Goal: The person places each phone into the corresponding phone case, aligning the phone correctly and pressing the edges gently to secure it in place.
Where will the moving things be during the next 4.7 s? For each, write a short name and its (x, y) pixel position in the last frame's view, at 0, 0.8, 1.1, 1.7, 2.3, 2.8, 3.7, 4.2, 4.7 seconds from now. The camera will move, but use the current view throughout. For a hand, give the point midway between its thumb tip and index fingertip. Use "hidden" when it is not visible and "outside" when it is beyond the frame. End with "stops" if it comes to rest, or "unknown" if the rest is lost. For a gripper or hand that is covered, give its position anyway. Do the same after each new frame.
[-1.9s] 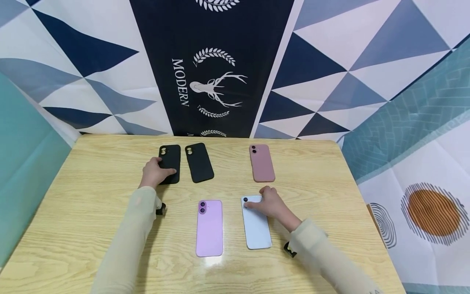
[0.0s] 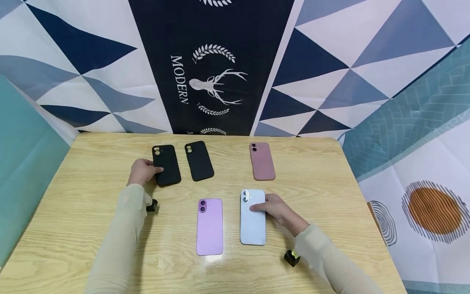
black phone case: (167, 165) (164, 164) (163, 165) (171, 162) (181, 166) (189, 167) (198, 169) (209, 171) (220, 176)
light blue phone: (253, 217) (248, 210) (251, 208) (252, 204) (253, 200) (252, 196) (246, 186) stops
left hand: (166, 166) (162, 163) (161, 164) (168, 162) (179, 167) (186, 167) (195, 169) (206, 172) (218, 176)
right hand: (257, 207) (256, 199) (257, 196) (257, 190) (259, 185) (259, 182) (254, 171) stops

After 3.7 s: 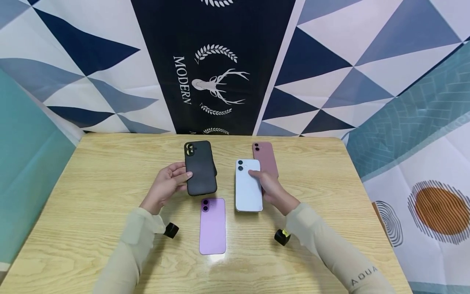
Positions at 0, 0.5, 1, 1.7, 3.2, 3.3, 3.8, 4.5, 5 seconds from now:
black phone case: (201, 168) (212, 171) (223, 175) (230, 179) (237, 182) (237, 182) (240, 183) stops
left hand: (198, 168) (209, 171) (220, 175) (227, 178) (235, 182) (235, 182) (238, 183) (241, 185) (241, 186)
right hand: (257, 170) (255, 170) (253, 170) (250, 168) (254, 162) (254, 162) (254, 162) (255, 163) (247, 167)

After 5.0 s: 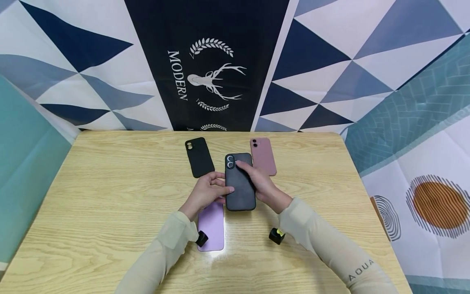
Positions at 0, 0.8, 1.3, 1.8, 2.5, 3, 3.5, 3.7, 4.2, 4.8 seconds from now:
black phone case: (240, 181) (240, 186) (241, 192) (243, 196) (242, 190) (238, 180) (230, 165) (227, 161) (228, 159) (224, 157)
light blue phone: (240, 181) (240, 186) (241, 192) (243, 196) (242, 190) (238, 180) (230, 165) (227, 161) (228, 159) (224, 157)
left hand: (239, 183) (233, 174) (230, 171) (232, 178) (229, 175) (222, 170) (213, 163) (210, 161) stops
right hand: (244, 164) (242, 172) (237, 180) (237, 185) (242, 176) (251, 168) (257, 168) (256, 174) (257, 174) (258, 166)

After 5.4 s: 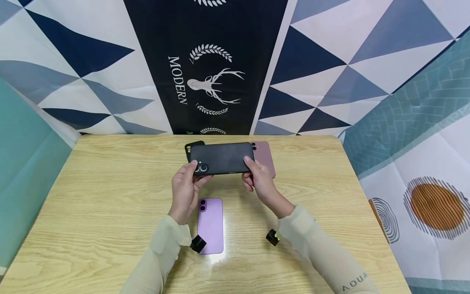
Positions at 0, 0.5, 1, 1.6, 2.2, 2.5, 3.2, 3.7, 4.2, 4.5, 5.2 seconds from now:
black phone case: (222, 159) (224, 160) (223, 158) (221, 160) (216, 159) (216, 159) (216, 162) (223, 169) (227, 176) (227, 176) (230, 169)
light blue phone: (222, 159) (224, 160) (223, 158) (221, 160) (216, 159) (216, 159) (216, 162) (223, 169) (227, 176) (227, 176) (230, 169)
left hand: (205, 163) (205, 164) (222, 167) (225, 167) (223, 165) (222, 164) (215, 163) (221, 164) (228, 169) (228, 169) (229, 172)
right hand: (254, 166) (239, 174) (238, 172) (245, 168) (242, 167) (242, 168) (251, 162) (247, 158) (241, 157) (242, 157) (250, 152)

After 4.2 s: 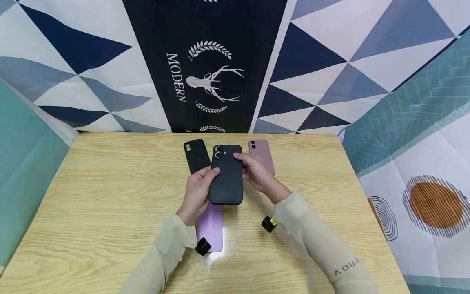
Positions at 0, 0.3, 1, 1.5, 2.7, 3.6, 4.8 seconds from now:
black phone case: (226, 175) (226, 175) (229, 168) (232, 162) (230, 153) (224, 155) (226, 155)
light blue phone: (226, 175) (226, 175) (229, 168) (232, 162) (230, 153) (224, 155) (226, 155)
left hand: (227, 167) (228, 168) (228, 171) (226, 169) (221, 169) (213, 165) (212, 164)
right hand: (240, 156) (241, 156) (250, 151) (255, 147) (253, 146) (258, 158) (263, 165)

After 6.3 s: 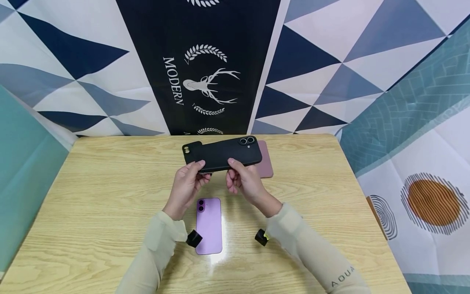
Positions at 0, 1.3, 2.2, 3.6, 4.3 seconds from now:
left hand: (213, 164) (222, 167) stops
right hand: (239, 170) (231, 171) (230, 172) (226, 177) (224, 176)

